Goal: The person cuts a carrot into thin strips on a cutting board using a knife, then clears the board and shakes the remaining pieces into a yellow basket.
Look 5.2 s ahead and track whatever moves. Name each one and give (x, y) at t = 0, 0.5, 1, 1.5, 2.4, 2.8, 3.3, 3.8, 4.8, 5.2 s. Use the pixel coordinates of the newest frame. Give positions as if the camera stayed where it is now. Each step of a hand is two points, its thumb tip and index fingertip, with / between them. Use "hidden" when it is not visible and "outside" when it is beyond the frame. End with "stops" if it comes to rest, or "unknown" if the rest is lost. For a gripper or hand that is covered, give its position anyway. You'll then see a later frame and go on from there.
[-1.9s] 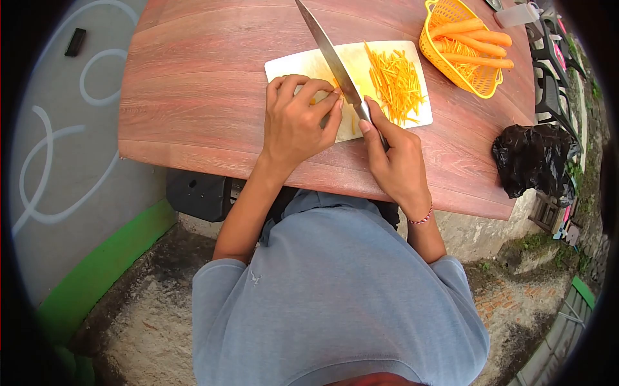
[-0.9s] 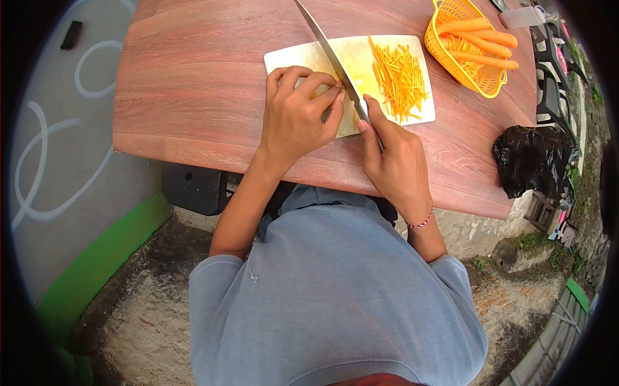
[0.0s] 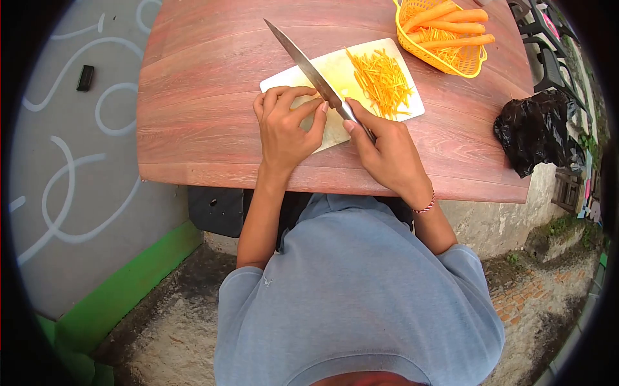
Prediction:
large steel kitchen knife: (322, 87) (350, 87) (347, 112) (361, 94) (356, 82) (359, 86) (339, 102) (346, 103) (336, 107) (337, 106)
small carrot slice: (303, 111) (303, 111) (303, 111) (303, 111) (303, 111) (303, 113) (304, 116) (322, 103) stops
left hand: (322, 108)/(321, 102) (310, 117)/(308, 113) (309, 137)/(306, 125) (362, 131)/(365, 103) (308, 123)/(306, 99) (355, 131)/(356, 102) (297, 119)/(295, 114) (319, 106)/(319, 98) (322, 116)/(320, 107) (322, 116)/(321, 108)
right hand: (349, 125)/(350, 106) (370, 124)/(369, 106) (370, 155)/(369, 131) (388, 151)/(392, 119) (379, 136)/(385, 103) (380, 144)/(385, 111) (368, 154)/(370, 130) (373, 152)/(374, 131) (369, 156)/(369, 135) (370, 158)/(370, 137)

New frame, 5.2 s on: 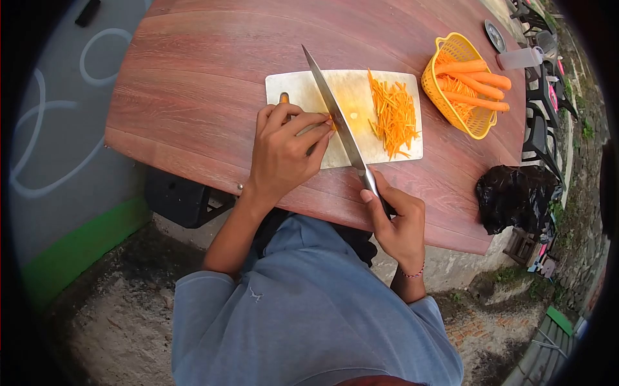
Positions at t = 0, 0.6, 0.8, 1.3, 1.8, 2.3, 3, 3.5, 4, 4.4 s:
large steel kitchen knife: (344, 130) (333, 108) (338, 111) (339, 121) (339, 125) (336, 107) (338, 123) (329, 103) (337, 119) (338, 138)
right hand: (364, 194)/(368, 172) (347, 163)/(354, 138) (356, 165)/(359, 148) (354, 178)/(359, 157) (351, 185)/(359, 159) (347, 155)/(354, 135) (348, 180)/(356, 155) (338, 151)/(350, 126) (350, 175)/(356, 152) (344, 193)/(355, 165)

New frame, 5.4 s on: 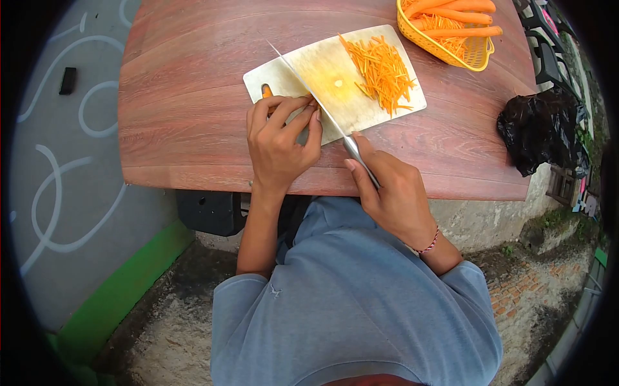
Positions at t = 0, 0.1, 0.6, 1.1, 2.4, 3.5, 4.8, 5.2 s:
large steel kitchen knife: (326, 112) (327, 115) (310, 96) (322, 103) (315, 84) (350, 88) (334, 99) (331, 100)
left hand: (310, 116)/(313, 106) (312, 117)/(314, 105) (312, 118)/(312, 109) (309, 114)/(315, 105) (314, 115)/(312, 109) (331, 124)/(339, 96) (267, 109)/(261, 90) (270, 108)/(261, 95)
right hand: (349, 166)/(353, 136) (352, 170)/(356, 140) (333, 141)/(337, 111) (351, 159)/(353, 131) (335, 124)/(339, 102) (379, 149)/(386, 117) (368, 158)/(373, 131) (366, 158)/(372, 131)

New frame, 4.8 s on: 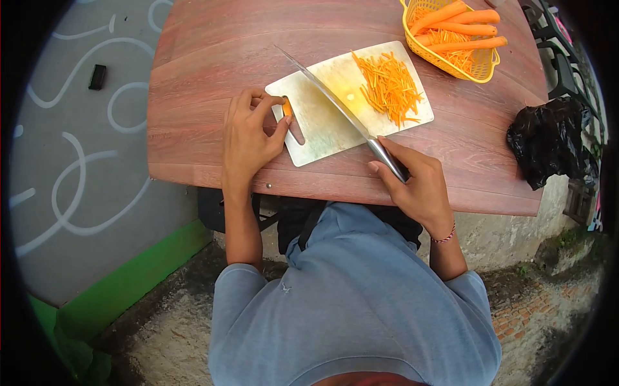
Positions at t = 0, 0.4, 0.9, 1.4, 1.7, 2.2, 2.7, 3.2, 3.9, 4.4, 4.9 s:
large steel kitchen knife: (344, 111) (342, 111) (351, 109) (347, 103) (340, 100) (343, 112) (327, 90) (340, 105) (340, 107) (332, 103) (344, 99)
small carrot slice: (287, 108) (285, 110) (333, 114) (334, 109) stops
left hand: (285, 118)/(280, 100) (288, 117)/(280, 106) (327, 110)/(321, 99) (331, 121)/(330, 110) stops
right hand: (374, 166)/(380, 141) (372, 166)/(379, 141) (376, 163)/(382, 139) (371, 153)/(374, 133) (363, 147)/(366, 127) (364, 163)/(369, 140) (344, 134)/(350, 112) (362, 154)/(367, 136) (363, 158)/(367, 138) (350, 153)/(355, 125) (364, 150)/(369, 126)

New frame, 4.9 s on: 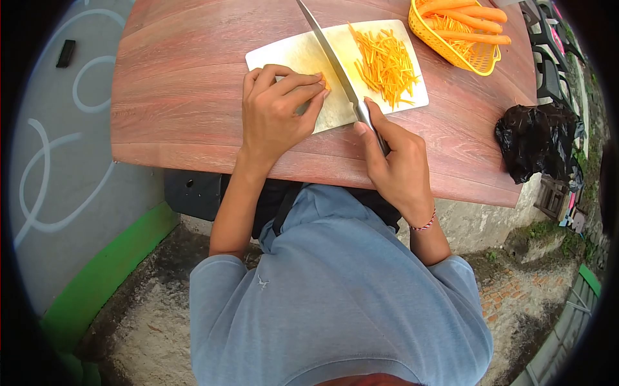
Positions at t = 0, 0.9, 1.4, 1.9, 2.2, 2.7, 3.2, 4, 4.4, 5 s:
large steel kitchen knife: (339, 72) (318, 57) (330, 72) (325, 73) (322, 58) (328, 72) (321, 69) (326, 73) (320, 73) (335, 62)
right hand: (358, 130)/(364, 104) (335, 110)/(343, 88) (351, 125)/(355, 102) (341, 129)/(349, 104) (341, 104)/(347, 85) (347, 129)/(353, 107) (336, 121)/(344, 96) (348, 129)/(353, 105) (338, 131)/(346, 104) (352, 115)/(357, 93)

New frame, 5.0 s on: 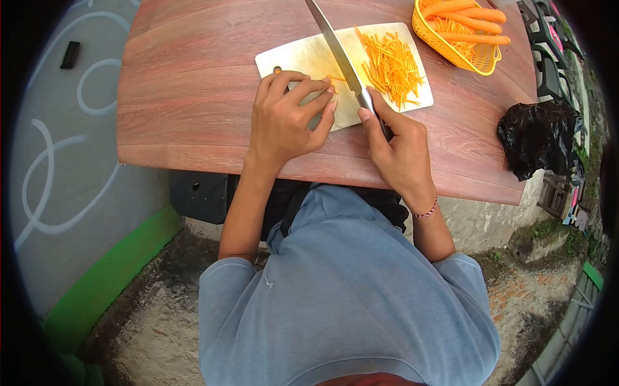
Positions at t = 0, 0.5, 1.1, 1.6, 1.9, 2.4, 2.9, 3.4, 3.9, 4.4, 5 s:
large steel kitchen knife: (344, 64) (332, 71) (318, 53) (333, 65) (333, 74) (334, 76) (330, 78) (323, 69) (359, 55) (326, 80) (371, 63)
small carrot slice: (330, 83) (331, 86) (330, 85) (331, 86) (331, 87) (331, 86) (331, 86) (332, 88) (331, 83) (344, 86) hidden
left hand: (328, 105)/(331, 92) (330, 105)/(329, 94) (329, 105)/(329, 95) (328, 105)/(330, 93) (329, 106)/(330, 93) (327, 106)/(330, 93) (330, 106)/(329, 96) (326, 104)/(330, 94) (328, 104)/(332, 92) (301, 94)/(310, 74) (344, 102)/(359, 70)
right hand: (362, 115)/(365, 94) (353, 123)/(357, 98) (337, 99)/(344, 79) (354, 115)/(358, 93) (352, 125)/(357, 101) (350, 129)/(355, 103) (350, 128)/(356, 103) (342, 111)/(349, 93) (376, 101)/(379, 84) (356, 119)/(351, 100) (403, 124)/(405, 94)

